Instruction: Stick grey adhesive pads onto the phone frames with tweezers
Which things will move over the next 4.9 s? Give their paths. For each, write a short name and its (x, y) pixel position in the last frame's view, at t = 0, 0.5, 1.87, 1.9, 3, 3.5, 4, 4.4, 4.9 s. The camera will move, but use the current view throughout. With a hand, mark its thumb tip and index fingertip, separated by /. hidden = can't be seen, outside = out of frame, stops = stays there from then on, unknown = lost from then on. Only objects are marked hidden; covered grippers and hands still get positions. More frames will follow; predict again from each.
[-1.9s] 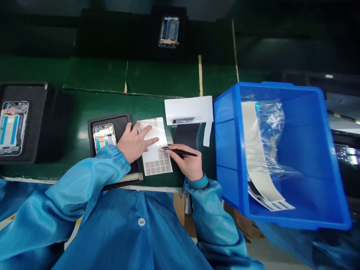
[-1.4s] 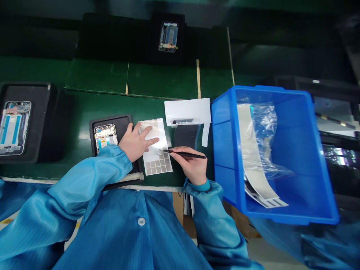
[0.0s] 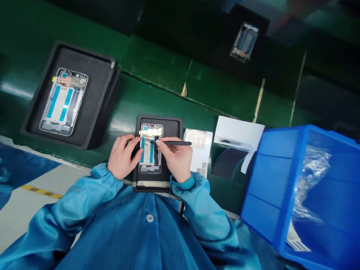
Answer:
black tweezers: (173, 143) (172, 140) (172, 142) (172, 142) (188, 152) (227, 179) (272, 199) (289, 198) (293, 192)
clear sheet of black adhesive strips: (229, 160) (229, 160) (229, 160) (229, 160) (229, 160) (229, 160) (228, 162) (221, 162) (229, 169)
left hand: (140, 148)/(140, 139) (141, 148)/(142, 137) (141, 149)/(142, 138) (141, 149)/(143, 138) (142, 156)/(148, 143) (167, 137)/(170, 129) (242, 159)/(252, 145) (250, 156)/(248, 153) (262, 166)/(249, 159)
right hand: (157, 141)/(160, 141) (157, 138)/(159, 138) (156, 139)/(158, 139) (156, 139)/(158, 139) (169, 147)/(172, 146) (211, 171)/(213, 169) (256, 186)/(253, 182) (277, 184)/(273, 181) (281, 179)/(281, 178)

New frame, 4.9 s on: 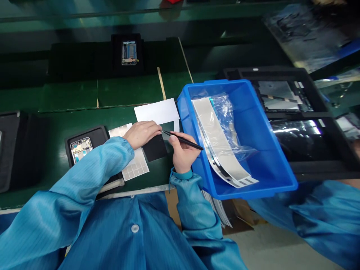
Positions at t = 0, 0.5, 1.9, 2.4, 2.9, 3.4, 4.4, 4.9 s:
black tweezers: (184, 140) (175, 140) (182, 141) (108, 140) (94, 142) (92, 142) (93, 145) (122, 156)
black tray with phone frame: (90, 152) (90, 152) (90, 152) (90, 152) (90, 152) (90, 152) (90, 152) (89, 162)
left hand: (162, 132)/(161, 131) (160, 135)/(159, 132) (159, 133)/(159, 128) (70, 150)/(74, 144) (77, 158)/(79, 149) (78, 158)/(80, 149) (81, 160)/(85, 150) (75, 172)/(71, 163)
right hand: (172, 135)/(175, 134) (165, 134)/(168, 132) (167, 137)/(173, 135) (94, 143)/(101, 143) (81, 144)/(89, 144) (81, 145)/(88, 145) (82, 147)/(89, 145) (110, 157)/(117, 154)

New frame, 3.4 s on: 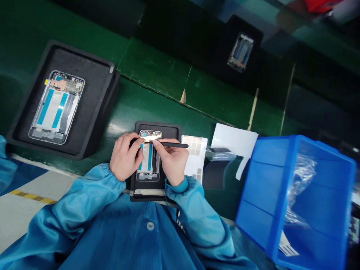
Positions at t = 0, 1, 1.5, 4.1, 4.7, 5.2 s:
black tweezers: (170, 144) (170, 148) (200, 178) (238, 191) (238, 189) (230, 206)
black tray with phone frame: (240, 52) (240, 52) (240, 52) (292, 30) (174, 129) (154, 159)
black tray with phone frame: hidden hidden hidden hidden (162, 139) (146, 160)
left hand: (139, 149)/(144, 140) (140, 153)/(148, 143) (131, 163)/(127, 149) (274, 31)/(256, 39) (152, 94)/(162, 89) (171, 125)/(182, 123)
right hand: (154, 140)/(158, 141) (157, 144)/(160, 143) (184, 171)/(187, 169) (230, 188)/(221, 181) (228, 185)/(220, 180) (215, 197)/(213, 191)

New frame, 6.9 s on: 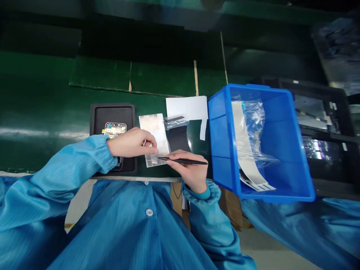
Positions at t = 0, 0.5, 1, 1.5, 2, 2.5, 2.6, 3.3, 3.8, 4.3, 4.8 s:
black tweezers: (184, 161) (160, 154) (151, 152) (150, 143) (127, 130) (126, 131) (126, 131) (127, 132) (136, 137) (154, 146) (204, 156)
grey adhesive pad: (155, 157) (132, 158) (126, 155) (125, 144) (110, 134) (110, 134) (110, 134) (111, 135) hidden hidden hidden
left hand: (158, 151)/(156, 150) (132, 154)/(132, 156) (126, 152)/(127, 154) (109, 167)/(111, 163) (114, 166)/(115, 162) (102, 150)/(104, 145) (103, 150)/(104, 145) (106, 148)/(107, 138) (107, 146)/(112, 135) (105, 153)/(109, 141) (167, 131)/(171, 122)
right hand: (166, 161)/(170, 159) (142, 157)/(145, 152) (134, 154)/(138, 151) (134, 142)/(139, 142) (112, 133)/(117, 133) (112, 132)/(116, 132) (112, 133)/(115, 133) (113, 134)/(117, 134) (122, 137)/(125, 135) (139, 146)/(142, 144) (190, 149)/(194, 147)

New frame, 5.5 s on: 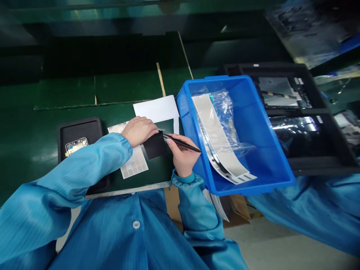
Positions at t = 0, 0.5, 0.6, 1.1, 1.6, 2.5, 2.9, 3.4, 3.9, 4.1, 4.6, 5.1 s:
black tweezers: (181, 143) (181, 143) (181, 143) (177, 139) (150, 134) (89, 144) (88, 144) (88, 145) (98, 145) (114, 156) (109, 158) (171, 153)
black tray with phone frame: (82, 146) (82, 146) (82, 146) (82, 146) (82, 146) (82, 146) (82, 146) (82, 146) (82, 146) (84, 156) (37, 155) (29, 153)
left hand: (158, 130)/(155, 131) (158, 133)/(153, 134) (158, 133)/(153, 135) (154, 131)/(150, 131) (106, 126)/(111, 121) (71, 159)/(73, 150) (72, 160)/(74, 150) (72, 160)/(74, 150) (72, 162)/(76, 150) (66, 161)/(66, 154) (8, 159)/(6, 152) (79, 144)/(80, 133)
right hand: (168, 139)/(171, 136) (167, 138)/(170, 136) (167, 138)/(170, 136) (164, 134)/(168, 132) (135, 133)/(142, 130) (76, 147)/(82, 146) (75, 148)/(82, 146) (76, 148)/(81, 147) (86, 145)/(91, 142) (102, 155)/(109, 151) (95, 159)/(100, 156) (158, 149)/(164, 146)

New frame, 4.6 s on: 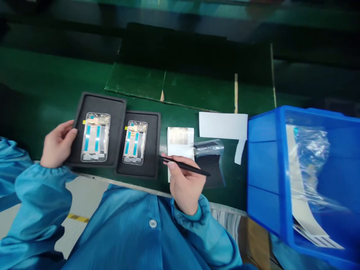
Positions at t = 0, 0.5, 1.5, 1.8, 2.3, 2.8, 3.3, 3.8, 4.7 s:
black tweezers: (186, 166) (250, 183) (259, 179) (259, 179) (263, 181) (228, 161) (154, 129) (150, 128) (150, 130)
clear sheet of black adhesive strips: (210, 163) (210, 163) (212, 170) (212, 170) (211, 169) (206, 160) stops
left hand: (79, 129)/(76, 122) (149, 138)/(152, 127) (219, 158)/(214, 157) (219, 158)/(212, 157) (217, 156)/(209, 155) (148, 156)/(146, 154) (139, 164)/(139, 161) (131, 143)/(129, 133) (131, 144)/(131, 132)
right hand: (168, 160)/(172, 158) (231, 172)/(238, 171) (239, 169)/(246, 168) (239, 169)/(245, 168) (240, 168)/(247, 169) (207, 152)/(212, 152) (139, 128)/(143, 128) (136, 129)/(140, 129) (137, 130)/(140, 130)

